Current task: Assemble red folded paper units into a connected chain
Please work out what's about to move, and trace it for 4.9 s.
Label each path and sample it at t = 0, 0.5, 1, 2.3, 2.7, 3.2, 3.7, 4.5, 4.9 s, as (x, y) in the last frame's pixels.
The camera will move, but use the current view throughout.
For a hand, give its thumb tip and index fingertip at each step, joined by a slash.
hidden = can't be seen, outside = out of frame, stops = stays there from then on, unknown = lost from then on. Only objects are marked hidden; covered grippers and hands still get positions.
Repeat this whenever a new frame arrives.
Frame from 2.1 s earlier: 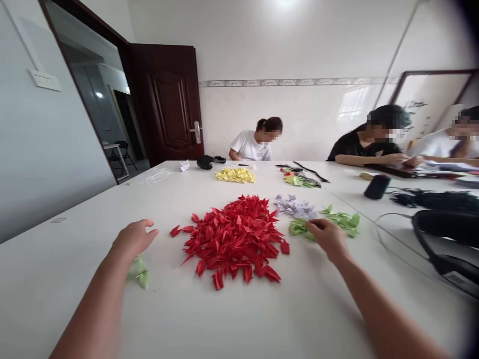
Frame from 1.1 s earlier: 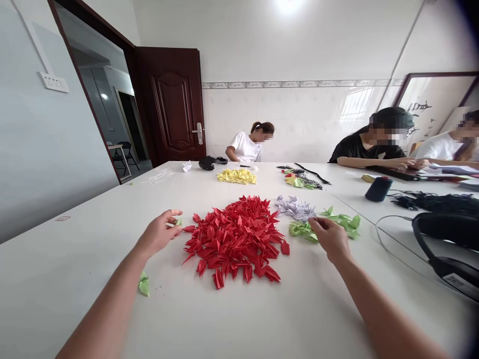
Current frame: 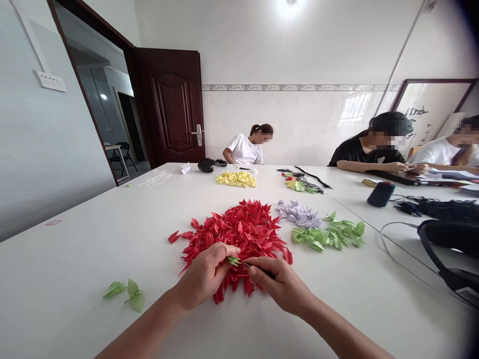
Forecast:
left hand: (226, 262)/(239, 255) (230, 263)/(243, 262) (231, 264)/(244, 262) (230, 264)/(243, 260) (229, 265)/(242, 262) (226, 263)/(240, 259) (229, 267)/(242, 264) stops
right hand: (249, 270)/(240, 274) (244, 272)/(241, 285) (244, 271)/(246, 288) (246, 270)/(256, 290) (246, 268)/(259, 286) (245, 273)/(247, 288) (245, 276)/(247, 289) (246, 276)/(238, 277) (247, 276)/(239, 278)

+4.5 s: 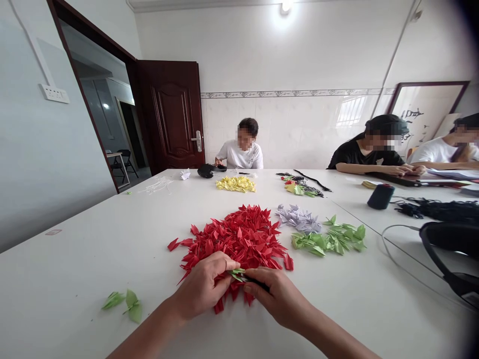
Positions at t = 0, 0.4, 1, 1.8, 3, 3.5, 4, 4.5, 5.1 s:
small black thread snips: (256, 282) (256, 281) (256, 281) (285, 244) (273, 265) (320, 240) (321, 237) (323, 237) (319, 234)
green folded paper crane: (238, 273) (238, 273) (239, 274) (220, 248) (254, 262) (313, 248) (303, 261) stops
green folded paper crane: (113, 300) (113, 300) (113, 300) (113, 300) (113, 300) (113, 300) (113, 300) (113, 300) (110, 290)
left hand: (230, 276)/(242, 272) (231, 274)/(242, 271) (231, 277)/(244, 273) (220, 254)/(219, 243) (237, 276)/(241, 255) unknown
right hand: (246, 283)/(238, 284) (247, 283)/(239, 286) (247, 283)/(241, 288) (281, 243)/(274, 242) (262, 264)/(262, 271) (311, 244)/(317, 251) (311, 238)/(314, 244) (311, 237)/(314, 242) (309, 236)/(311, 241)

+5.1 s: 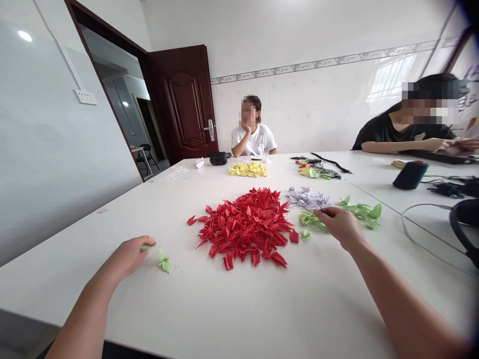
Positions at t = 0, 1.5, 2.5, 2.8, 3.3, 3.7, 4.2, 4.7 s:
small black thread snips: (325, 210) (266, 235) (271, 235) (271, 235) (271, 234) (272, 234) (271, 234) (318, 213)
green folded paper crane: (147, 247) (248, 223) (253, 227) (253, 228) (253, 227) (253, 226) (257, 232) (308, 216)
left hand: (149, 250)/(156, 246) (249, 214)/(250, 217) (253, 217)/(251, 223) (253, 218)/(251, 224) (253, 218)/(251, 224) (253, 217)/(251, 223) (258, 221)/(256, 225) (238, 208)/(234, 206)
right hand: (315, 212)/(317, 217) (259, 235)/(256, 229) (263, 234)/(259, 231) (263, 234)/(258, 230) (263, 233)/(258, 231) (264, 233)/(259, 229) (265, 234)/(261, 236) (310, 214)/(313, 221)

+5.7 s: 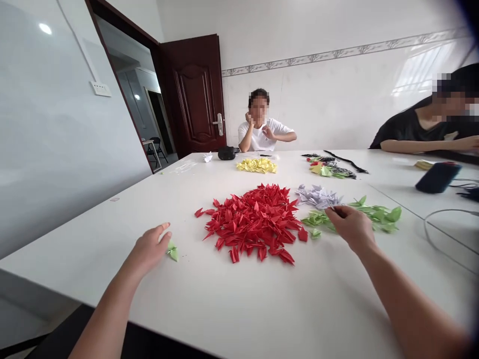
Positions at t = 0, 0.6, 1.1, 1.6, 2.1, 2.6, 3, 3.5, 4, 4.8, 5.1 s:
small black thread snips: (335, 210) (293, 215) (273, 234) (276, 232) (277, 233) (276, 233) (280, 230) (349, 214) (356, 215) (349, 214) (347, 213)
green folded paper crane: (172, 250) (252, 207) (262, 222) (263, 223) (264, 223) (260, 221) (267, 228) hidden hidden hidden hidden
left hand: (169, 234)/(169, 224) (246, 204)/(250, 196) (256, 221)/(262, 210) (257, 222)/(263, 212) (257, 224)/(264, 213) (254, 220)/(258, 209) (262, 229)/(268, 218) (250, 229)/(264, 224) (194, 253)/(197, 235) (173, 258)/(180, 239) (138, 227)/(137, 221)
right hand: (326, 210)/(328, 212) (283, 214)/(280, 212) (264, 230)/(264, 240) (267, 228)/(267, 241) (268, 229)/(267, 239) (267, 231)/(268, 237) (272, 229)/(269, 225) (333, 214)/(341, 213) (342, 213)/(347, 214) unknown

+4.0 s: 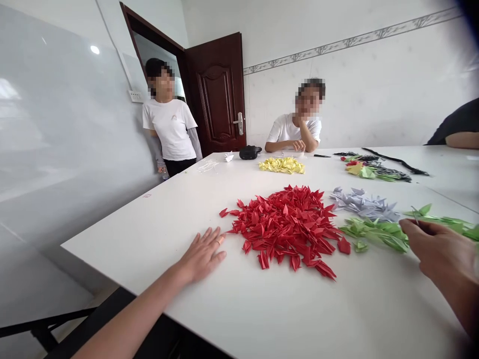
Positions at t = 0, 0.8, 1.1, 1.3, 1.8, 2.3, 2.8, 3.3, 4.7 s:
small black thread snips: (421, 226) (409, 224) (405, 224) (403, 222) (375, 215) (369, 216) (349, 218) (344, 214) (293, 184)
left hand: (222, 254)/(224, 235) (201, 256)/(208, 237) (169, 223)/(167, 217) (160, 218)/(151, 212) (185, 212)/(180, 208) (215, 203)/(216, 204) (216, 203)/(219, 205) (221, 202)/(225, 206) (219, 200)/(226, 206)

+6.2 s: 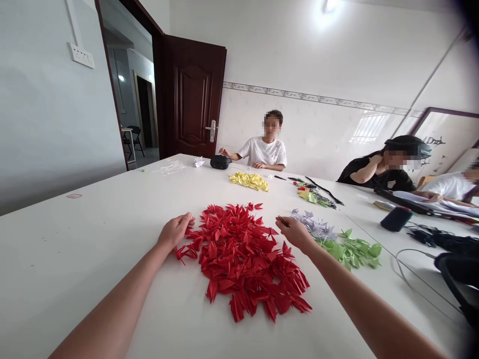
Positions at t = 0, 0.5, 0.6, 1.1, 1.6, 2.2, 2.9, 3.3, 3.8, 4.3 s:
small black thread snips: (283, 221) (298, 243) (301, 248) (326, 283) (262, 257) (277, 245) (273, 239) stops
pile of red folded paper cranes: (243, 257) (243, 257) (243, 257) (243, 257) (225, 241) (217, 240) (204, 234) stops
left hand: (192, 215)/(196, 222) (190, 216)/(196, 225) (189, 216)/(196, 224) (190, 215)/(194, 221) (243, 325)/(259, 268) (260, 312)/(271, 290) (254, 260)/(257, 258) (252, 258)/(258, 254) (270, 259)/(264, 256) (254, 241)/(258, 229)
right hand: (277, 221)/(275, 222) (246, 200)/(250, 206) (237, 200)/(242, 207) (306, 297)/(302, 250) (253, 271)/(255, 232) (271, 240)/(273, 234) (273, 240)/(268, 232) (273, 239)/(268, 236) (269, 237)/(265, 242) (270, 233)/(267, 244)

